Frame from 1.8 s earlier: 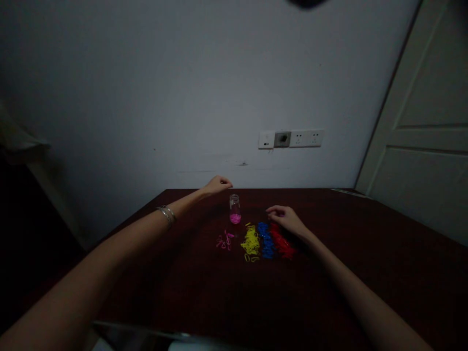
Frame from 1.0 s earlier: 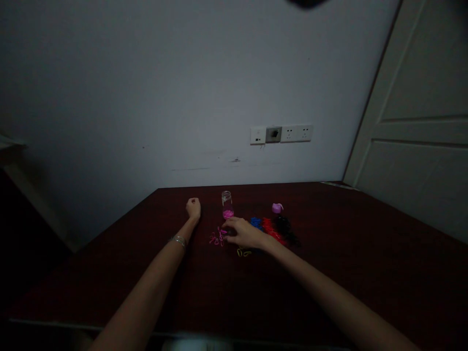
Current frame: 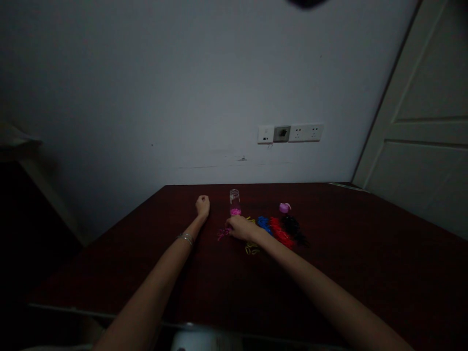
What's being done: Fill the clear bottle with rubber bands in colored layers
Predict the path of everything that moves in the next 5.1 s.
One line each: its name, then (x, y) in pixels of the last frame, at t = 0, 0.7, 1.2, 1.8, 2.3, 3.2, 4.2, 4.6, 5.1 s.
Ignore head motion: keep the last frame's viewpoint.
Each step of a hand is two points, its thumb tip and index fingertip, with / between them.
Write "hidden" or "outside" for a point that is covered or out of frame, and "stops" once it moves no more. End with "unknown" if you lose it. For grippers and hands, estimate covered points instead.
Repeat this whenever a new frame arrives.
pinch of pink rubber bands: hidden (228, 228) (232, 189) (232, 186) (234, 187) hidden hidden hidden hidden
pinch of pink rubber bands: hidden hidden hidden hidden hidden hidden (225, 231) (226, 231) (222, 202)
left hand: (206, 197)/(208, 197) (207, 197)/(209, 197) (207, 198)/(209, 197) (207, 198)/(209, 197) (205, 198)/(209, 197) (215, 232)/(221, 220) (222, 233)/(224, 233) (221, 232)/(223, 234) (217, 204)/(219, 205)
right hand: (232, 231)/(228, 231) (232, 228)/(226, 230) (234, 191)/(231, 190) (233, 188)/(231, 185) (234, 188)/(232, 186) (303, 204)/(301, 202) (309, 213)/(306, 210) stops

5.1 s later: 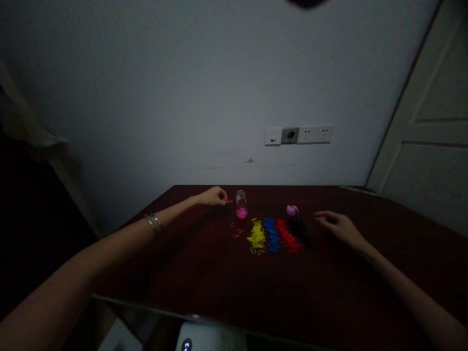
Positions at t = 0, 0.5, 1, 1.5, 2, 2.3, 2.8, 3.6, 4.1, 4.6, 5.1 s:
pinch of pink rubber bands: (229, 202) (242, 184) (242, 190) hidden hidden hidden hidden hidden hidden hidden hidden
pink rubber band: hidden hidden hidden (251, 213) (251, 213) (251, 213) (250, 212) (247, 183) (241, 188) hidden hidden
left hand: (224, 204)/(226, 205) (240, 184)/(240, 186) (241, 192)/(242, 193) (240, 187)/(240, 187) (223, 191)/(224, 192) (221, 199)/(222, 201) (222, 200)/(225, 202) stops
right hand: (317, 220)/(314, 217) (317, 220)/(314, 217) (317, 220)/(314, 217) (317, 220)/(314, 217) (304, 215)/(301, 213) (272, 208)/(266, 206) (253, 214)/(250, 211) (250, 185)/(247, 183) (247, 188)/(241, 188) (239, 226)/(232, 226) (235, 235)/(230, 229)

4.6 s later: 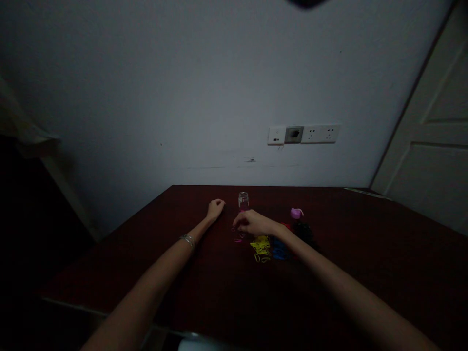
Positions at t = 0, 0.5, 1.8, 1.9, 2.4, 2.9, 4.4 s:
pinch of pink rubber bands: (238, 241) (236, 237) (243, 189) (244, 189) (242, 190) hidden hidden
pinch of pink rubber bands: hidden hidden (241, 237) (241, 237) (241, 237) (241, 237) (239, 187)
left hand: (223, 202)/(226, 205) (224, 203)/(227, 205) (224, 203)/(226, 205) (224, 203)/(226, 205) (223, 202)/(225, 204) (230, 232)/(231, 229) (240, 190)/(238, 190)
right hand: (241, 230)/(233, 230) (237, 239)/(232, 232) (246, 190)/(241, 190) (246, 190)/(242, 191) (245, 191)/(239, 191) (275, 195)/(270, 196) (344, 233)/(340, 231)

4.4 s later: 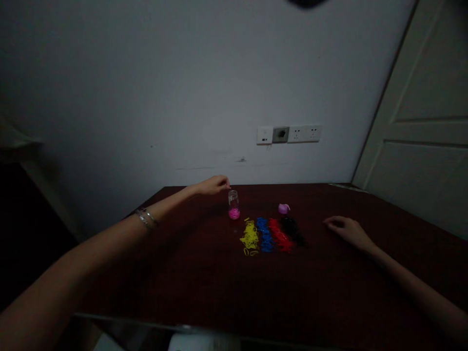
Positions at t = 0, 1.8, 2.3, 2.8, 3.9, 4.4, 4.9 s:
clear bottle: (233, 205) (233, 205) (233, 205) (233, 205) (233, 207) (233, 207) (248, 200)
left hand: (230, 189)/(229, 189) (238, 205)/(237, 204) (239, 206)/(234, 205) unknown

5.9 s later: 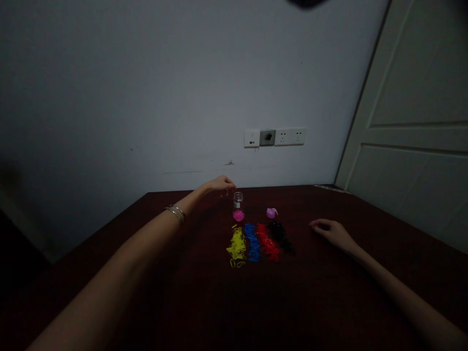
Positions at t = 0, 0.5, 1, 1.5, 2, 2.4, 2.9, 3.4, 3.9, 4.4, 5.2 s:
pinch of yellow rubber bands: hidden hidden (233, 242) (232, 238) (233, 235) (238, 216) (239, 191) (238, 193) (240, 212) stops
left hand: (233, 190)/(235, 193) (220, 198)/(222, 201) (220, 202)/(222, 203) (229, 206)/(234, 199) (240, 209)/(240, 203) (240, 210)/(243, 204) (240, 211)/(244, 207) (240, 211)/(243, 207) (240, 211)/(243, 206) (237, 213)/(243, 204) (227, 224)/(229, 223)
right hand: (314, 227)/(310, 226) (254, 238)/(248, 232) (237, 246)/(235, 240) (236, 240)/(234, 238) (236, 238)/(235, 236) (240, 219)/(239, 219) (242, 192)/(241, 193) (241, 195)/(239, 194) (240, 195)/(239, 195) (259, 192)/(257, 193) (301, 213)/(300, 210)

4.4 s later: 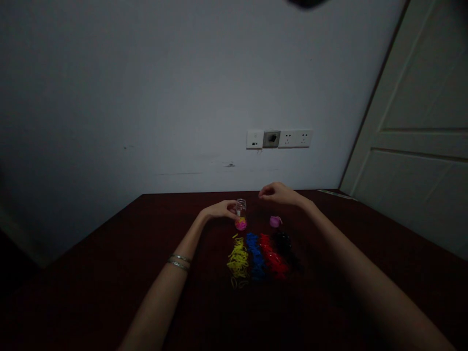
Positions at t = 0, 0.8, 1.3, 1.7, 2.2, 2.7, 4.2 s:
pinch of yellow rubber bands: hidden hidden hidden (238, 239) (237, 241) (226, 205) (239, 195)
left hand: (238, 221)/(244, 210) (227, 232)/(229, 230) (237, 237)/(236, 236) (240, 243)/(236, 241) (234, 241)/(235, 242) (223, 208)/(224, 209) (236, 194)/(237, 195)
right hand: (263, 198)/(260, 199) (305, 220)/(303, 216) stops

